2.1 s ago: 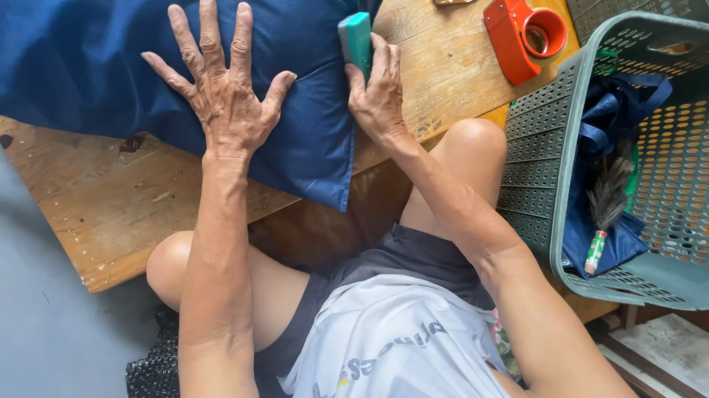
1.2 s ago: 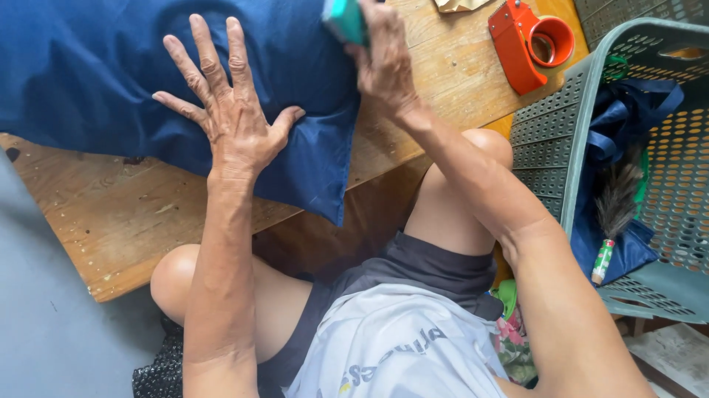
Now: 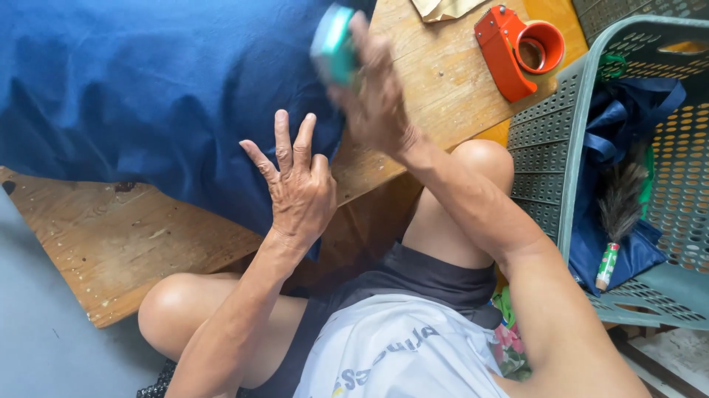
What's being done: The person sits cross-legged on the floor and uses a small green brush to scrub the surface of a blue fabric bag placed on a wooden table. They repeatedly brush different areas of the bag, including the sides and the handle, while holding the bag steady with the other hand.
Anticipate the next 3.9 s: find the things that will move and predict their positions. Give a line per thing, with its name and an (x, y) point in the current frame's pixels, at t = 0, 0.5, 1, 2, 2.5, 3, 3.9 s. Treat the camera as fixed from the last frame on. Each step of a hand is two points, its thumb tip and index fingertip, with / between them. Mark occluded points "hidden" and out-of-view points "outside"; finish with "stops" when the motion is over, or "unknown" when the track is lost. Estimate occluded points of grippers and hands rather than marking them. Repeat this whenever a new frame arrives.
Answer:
teal scrub brush: (335, 45) (376, 10) outside (339, 51) (353, 17) (343, 25) (324, 41)
left hand: (306, 170)/(319, 182) (354, 159)/(316, 159) (326, 133)/(220, 61) (321, 131)/(212, 62) (318, 130)/(211, 62) (318, 130)/(210, 62) (286, 116)/(213, 58)
right hand: (333, 74)/(368, 29) (372, 7)/outside outside/(374, 8) (338, 51)/(365, 8) (350, 14)/outside unknown

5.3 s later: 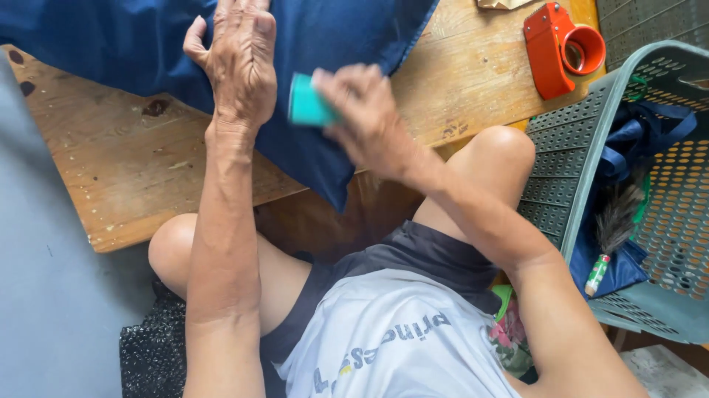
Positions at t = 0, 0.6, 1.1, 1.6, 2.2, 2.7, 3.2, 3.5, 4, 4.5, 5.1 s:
teal scrub brush: (316, 102) (265, 83) (293, 188) (282, 147) (278, 67) (261, 89) (272, 154) (278, 184) (211, 140) (215, 127) (352, 247)
stuffed blue fabric bag: (260, 46) (275, 59) (285, 67) (297, 50) (296, 39) (283, 54) (292, 38) (271, 52) (278, 50) (273, 82) (303, 99)
right hand: (328, 117)/(320, 76) (283, 101)/(258, 58) (309, 202)/(284, 170) (293, 163)/(275, 126) (289, 86)/(275, 38) (272, 107)/(247, 62) unknown

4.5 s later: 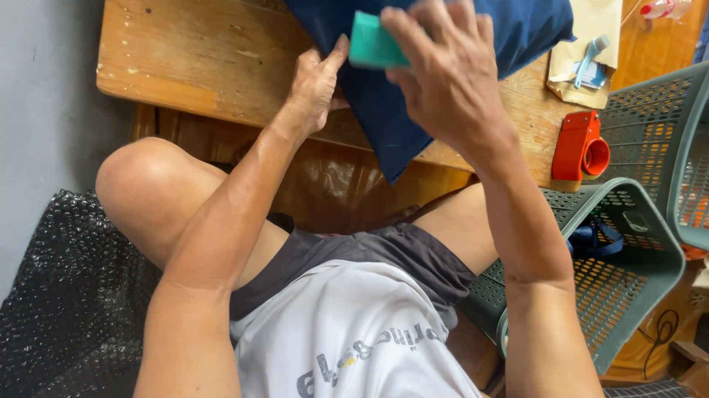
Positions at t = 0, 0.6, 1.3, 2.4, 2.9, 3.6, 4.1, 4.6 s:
teal scrub brush: (379, 42) (403, 218) (522, 105) (469, 85) (474, 84) (487, 87) (524, 113) (509, 117)
stuffed blue fabric bag: (415, 39) (427, 69) (420, 76) (396, 69) (400, 66) (400, 67) (412, 69) (416, 64)
left hand: (342, 28)/(336, 52) (353, 33)/(359, 52) (425, 116)/(410, 110) (412, 136)/(408, 119) (414, 138)/(412, 124) (417, 139)/(419, 122) (435, 140)/(430, 125) (433, 138)/(427, 128)
right hand: (391, 80)/(386, 28) (408, 230)/(401, 198) (523, 109)/(544, 102) (456, 83)/(494, 59) (460, 84)/(499, 59) (480, 86)/(504, 67) (534, 91)/(524, 89) (481, 119)/(499, 122)

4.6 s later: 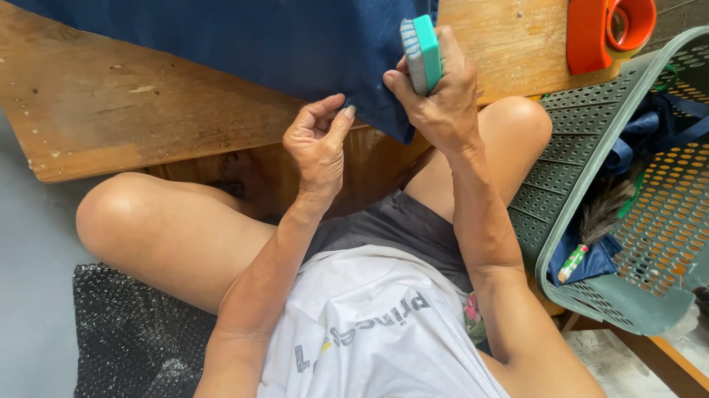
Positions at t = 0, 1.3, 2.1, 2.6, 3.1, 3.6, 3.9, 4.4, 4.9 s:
teal scrub brush: (420, 54) (422, 47) (420, 50) (421, 48) (420, 46) (418, 51) (364, 83) outside (175, 6)
stuffed blue fabric bag: (277, 35) (281, 49) (282, 53) (274, 48) (255, 38) outside outside outside outside
left hand: (352, 108)/(342, 99) (323, 130)/(326, 131) (370, 161)/(351, 168) (347, 125)/(323, 119) (341, 130)/(327, 128) (358, 161)/(348, 174) (301, 111)/(330, 118) (207, 90)/(214, 97) (198, 67)/(210, 76)
right hand: (386, 71)/(409, 67) (385, 69)/(403, 48) (384, 71)/(403, 55) (385, 71)/(404, 55) (384, 71)/(402, 57) (384, 73)/(410, 59) (344, 111)/(374, 43) outside (193, 14)/outside

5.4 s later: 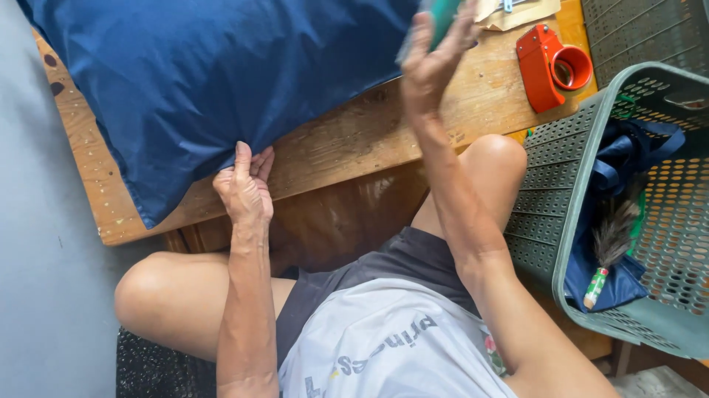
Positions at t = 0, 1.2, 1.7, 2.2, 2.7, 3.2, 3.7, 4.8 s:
teal scrub brush: (433, 24) (340, 41) (349, 46) (173, 145) (239, 86) (209, 91) (184, 183) (305, 166)
stuffed blue fabric bag: (222, 64) (253, 81) (291, 80) (303, 85) (291, 93) (299, 91) (293, 97) (286, 102)
left hand: (244, 144)/(258, 156) (328, 160)/(298, 159) (202, 150)/(224, 148) (164, 153)/(194, 137) (169, 153)/(191, 137) (172, 156)/(198, 144) (142, 184)/(191, 178) (230, 153)/(241, 154)
right hand: (423, 20)/outside (331, 46)/outside (347, 66)/(355, 28) (188, 132)/(171, 129) (242, 111)/(245, 72) (217, 111)/(207, 61) (192, 193)/(175, 160) (320, 151)/(301, 157)

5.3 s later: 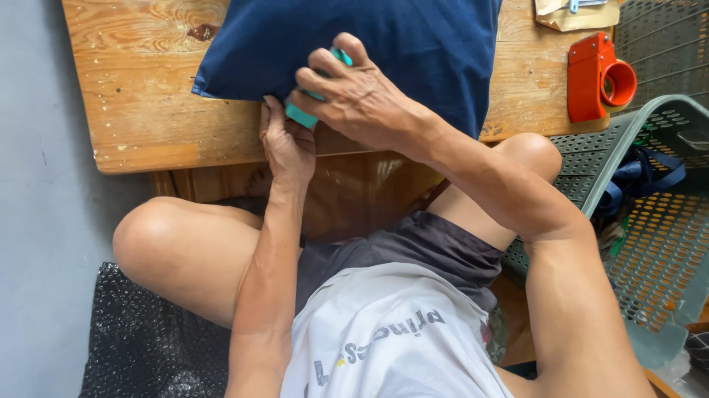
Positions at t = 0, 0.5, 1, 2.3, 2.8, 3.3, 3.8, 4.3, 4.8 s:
teal scrub brush: (309, 101) (325, 77) (426, 154) (434, 160) (383, 130) (370, 104) (419, 133) (418, 196) (411, 155)
stuffed blue fabric bag: (360, 46) (353, 47) (359, 43) (353, 52) (355, 40) (342, 38) (343, 49) (348, 57) (343, 59)
left hand: (269, 97)/(279, 82) (325, 99)/(324, 88) (329, 99)/(325, 87) (342, 92)/(347, 90) (325, 95)/(334, 114) (356, 119)/(361, 121) (383, 120)/(385, 117) (392, 133)/(400, 131) (378, 139)/(381, 149)
right hand: (316, 88)/(307, 96) (359, 71)/(330, 60) (438, 149)/(421, 138) (436, 166)/(430, 141) (392, 133)/(380, 121) (377, 124)/(367, 94) (426, 151)/(421, 114) (423, 204)/(418, 178) (407, 171)/(420, 143)

